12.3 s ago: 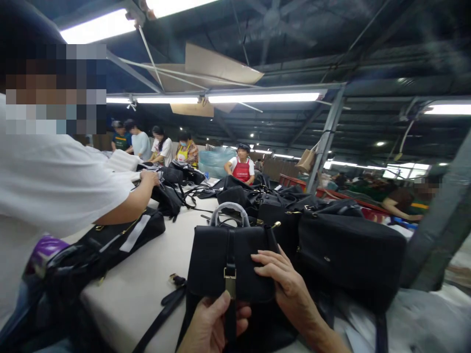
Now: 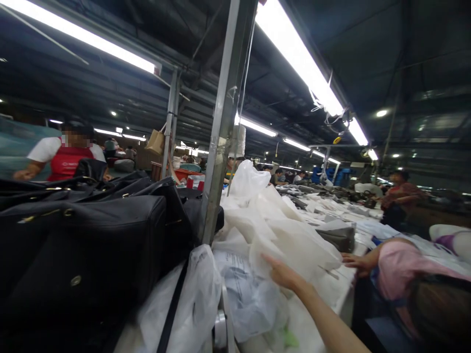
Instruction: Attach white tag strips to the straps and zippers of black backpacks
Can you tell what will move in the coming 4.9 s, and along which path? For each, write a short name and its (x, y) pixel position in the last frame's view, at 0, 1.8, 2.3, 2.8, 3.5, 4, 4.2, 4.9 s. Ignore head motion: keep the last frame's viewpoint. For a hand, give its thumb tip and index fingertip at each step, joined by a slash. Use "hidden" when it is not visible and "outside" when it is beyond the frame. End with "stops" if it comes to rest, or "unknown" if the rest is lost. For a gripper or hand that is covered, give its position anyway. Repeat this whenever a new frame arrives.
pale blue translucent plastic bag: (247, 294) (246, 283) (257, 277) (220, 348) stops
white foam wrapping sheet: (291, 240) (212, 267) stops
right hand: (262, 269)/(258, 255) (248, 272)/(247, 257) (272, 274)/(276, 273) outside unknown

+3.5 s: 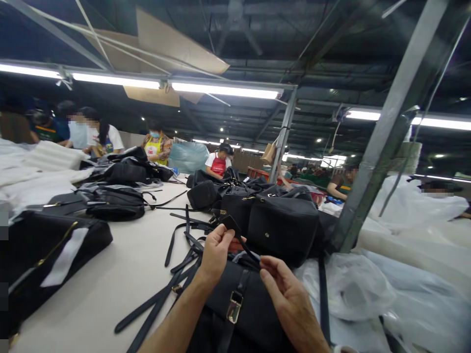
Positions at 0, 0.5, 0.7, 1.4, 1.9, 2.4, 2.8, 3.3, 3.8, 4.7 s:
black flap backpack with gold clasp: (235, 312) (239, 306) (240, 300) (239, 300) (237, 298) (232, 304) (238, 304) (240, 298) (244, 343) (244, 343)
black leather hang tag with gold emblem: (233, 227) (220, 208) (217, 213) (246, 243) (242, 227) (234, 196) (251, 242) (251, 234) (250, 243) (251, 283)
left hand: (237, 227)/(237, 233) (225, 211)/(225, 211) (221, 213)/(221, 213) (251, 232)/(250, 236) (248, 225)/(247, 227) (234, 200)/(238, 198) (260, 241)/(258, 246) (256, 231)/(256, 240) (249, 240)/(254, 241) (256, 278)/(252, 264)
right hand: (261, 269)/(258, 260) (261, 257)/(261, 255) (259, 262)/(250, 258) (251, 259)/(249, 245) (254, 270)/(248, 272) (251, 300)/(235, 285) (256, 285)/(245, 277) (251, 257)/(252, 254) (251, 244)/(256, 249) (251, 297)/(249, 301)

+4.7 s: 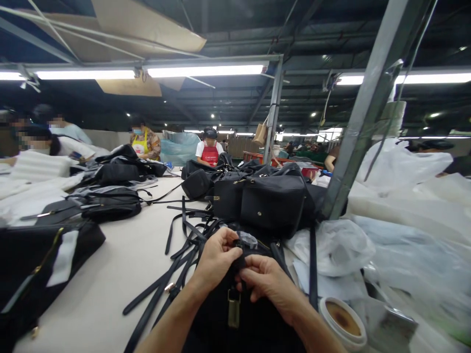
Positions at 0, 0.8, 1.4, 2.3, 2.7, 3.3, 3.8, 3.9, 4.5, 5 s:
black leather hang tag with gold emblem: (238, 259) (241, 259) (243, 256) (238, 260) (238, 257) (237, 260) (238, 263) (239, 262) (230, 269) (231, 286)
left hand: (243, 254)/(239, 242) (241, 268)/(234, 267) (240, 269)/(236, 265) (220, 247)/(220, 252) (239, 269)/(234, 266) (239, 273)/(236, 268) (235, 261)/(229, 261) (236, 267)/(235, 262) (233, 250)/(234, 251) (246, 256)/(241, 263)
right hand: (238, 271)/(237, 274) (240, 270)/(241, 272) (243, 268)/(247, 270) unknown

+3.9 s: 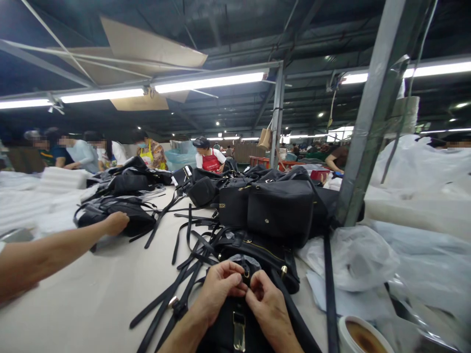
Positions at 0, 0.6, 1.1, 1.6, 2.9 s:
black leather hang tag with gold emblem: (246, 274) (236, 281) (237, 299) (238, 293) (236, 291)
left hand: (242, 279)/(241, 273) (239, 260)/(240, 261) (253, 267)/(248, 274) (251, 275)/(245, 277) (244, 271)/(241, 277)
right hand: (247, 290)/(252, 294) (237, 308)/(245, 311) (236, 349)/(242, 344) (329, 331)/(320, 308) (314, 272)/(321, 287)

